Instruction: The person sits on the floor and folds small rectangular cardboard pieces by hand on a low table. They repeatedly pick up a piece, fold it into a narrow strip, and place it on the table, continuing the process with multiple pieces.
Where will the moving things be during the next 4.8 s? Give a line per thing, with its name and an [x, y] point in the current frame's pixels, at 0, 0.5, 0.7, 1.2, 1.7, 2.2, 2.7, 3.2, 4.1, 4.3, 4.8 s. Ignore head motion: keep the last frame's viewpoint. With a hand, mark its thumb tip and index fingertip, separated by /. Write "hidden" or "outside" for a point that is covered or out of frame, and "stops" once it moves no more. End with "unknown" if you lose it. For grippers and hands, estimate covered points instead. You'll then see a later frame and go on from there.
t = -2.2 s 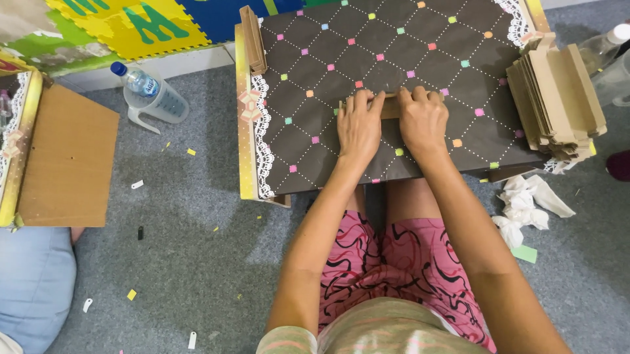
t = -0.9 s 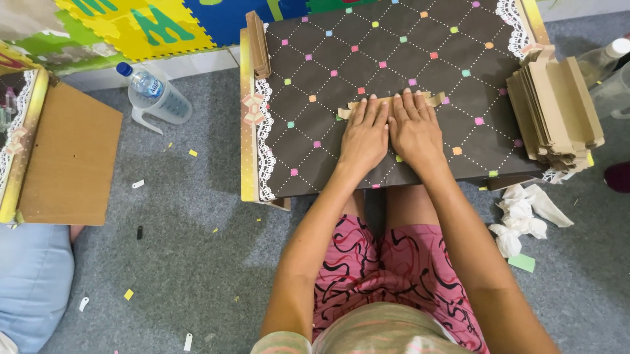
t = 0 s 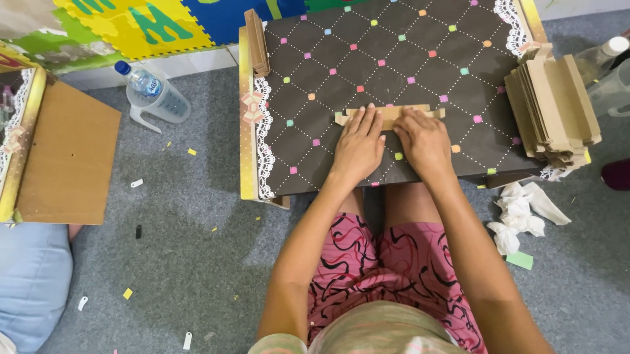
small brown cardboard box blank: [390, 117] [389, 119] [390, 120] [390, 117] [390, 118] [389, 120] [388, 119] [395, 119] [391, 132] stops
left hand: [382, 139]/[380, 114] [380, 128]/[376, 127] [379, 128]/[376, 128] [382, 126]/[379, 123] [382, 128]/[380, 125] [381, 128]/[379, 128] [378, 126]/[379, 111] [382, 129]/[382, 127] [389, 125]/[382, 97] [391, 128]/[386, 94] [390, 130]/[388, 100]
right hand: [393, 129]/[397, 125] [397, 125]/[402, 125] [398, 124]/[403, 123] [395, 122]/[399, 122] [398, 124]/[402, 122] [399, 114]/[396, 108] [396, 118]/[395, 113] [406, 112]/[401, 105] [392, 115]/[390, 96] [394, 114]/[392, 95] [396, 107]/[396, 89]

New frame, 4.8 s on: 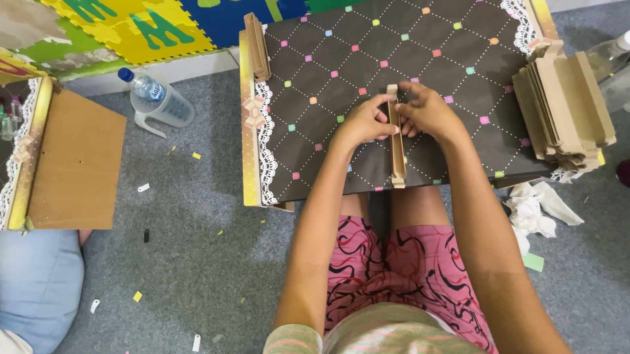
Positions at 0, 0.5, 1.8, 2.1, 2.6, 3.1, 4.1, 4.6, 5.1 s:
small brown cardboard box blank: [396, 138] [396, 142] [396, 141] [397, 141] [405, 142] [396, 108] [383, 130] [381, 131] [381, 135]
left hand: [394, 131]/[392, 100] [393, 130]/[388, 93] [396, 135]/[394, 99] [397, 135]/[392, 98] [387, 132]/[384, 99] [374, 144]/[367, 111] [379, 129]/[374, 100] [379, 131]/[380, 99] [380, 132]/[381, 102]
right hand: [399, 107]/[400, 89] [399, 105]/[395, 97] [398, 100]/[394, 101] [394, 104]/[392, 102] [390, 120]/[394, 100] [380, 137]/[374, 120] [383, 116]/[388, 97] stops

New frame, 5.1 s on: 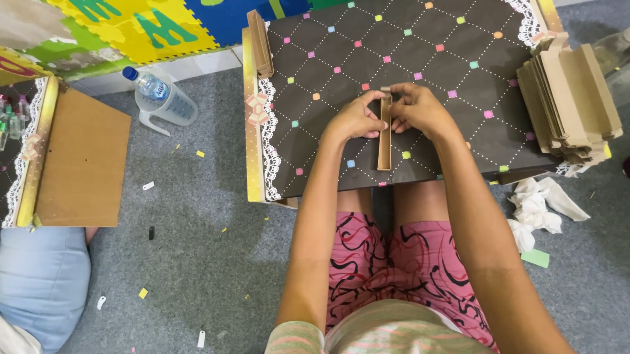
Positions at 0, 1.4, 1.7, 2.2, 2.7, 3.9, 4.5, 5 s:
small brown cardboard box blank: [385, 131] [387, 133] [387, 134] [389, 133] [408, 116] [386, 109] [388, 111] [383, 114]
left hand: [384, 128]/[384, 98] [383, 129]/[385, 98] [384, 130]/[385, 99] [385, 130]/[384, 97] [370, 121]/[375, 91] [379, 115]/[381, 112] [377, 117]/[383, 114] [378, 121]/[385, 118]
right hand: [389, 109]/[390, 92] [388, 101]/[398, 97] [393, 101]/[393, 103] [382, 105]/[390, 91] [376, 117]/[377, 97] [390, 116]/[392, 111] [390, 119]/[393, 116] [393, 127]/[395, 123]

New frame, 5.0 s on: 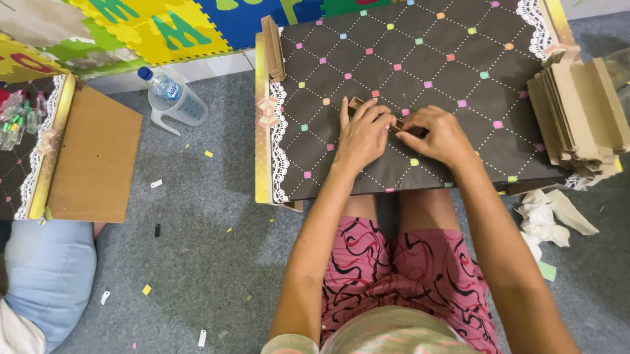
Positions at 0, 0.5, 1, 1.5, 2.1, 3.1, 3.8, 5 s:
small brown cardboard box blank: [390, 121] [393, 114] [413, 109] [411, 111] [398, 115] [397, 118] [387, 117] [417, 117]
right hand: [400, 135]/[402, 131] [413, 148]/[412, 144] [393, 152]/[398, 132] [399, 123]/[400, 118] [401, 125]/[403, 121] [404, 127]/[409, 125] [402, 144]/[405, 138] [401, 130]/[404, 125]

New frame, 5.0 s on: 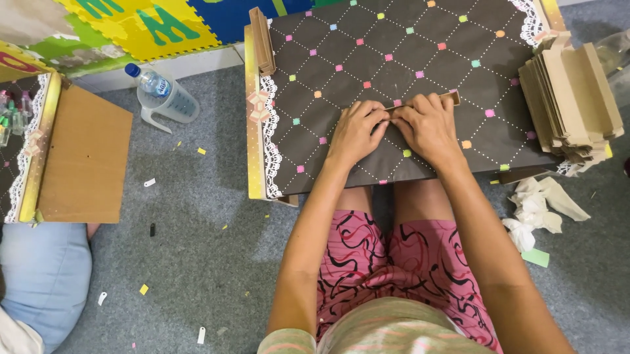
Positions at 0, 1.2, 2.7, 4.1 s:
small brown cardboard box blank: [409, 107] [391, 110] [388, 92] [392, 114]
left hand: [385, 125]/[386, 121] [374, 117]/[378, 113] [380, 125]/[394, 118] [384, 122]/[386, 117]

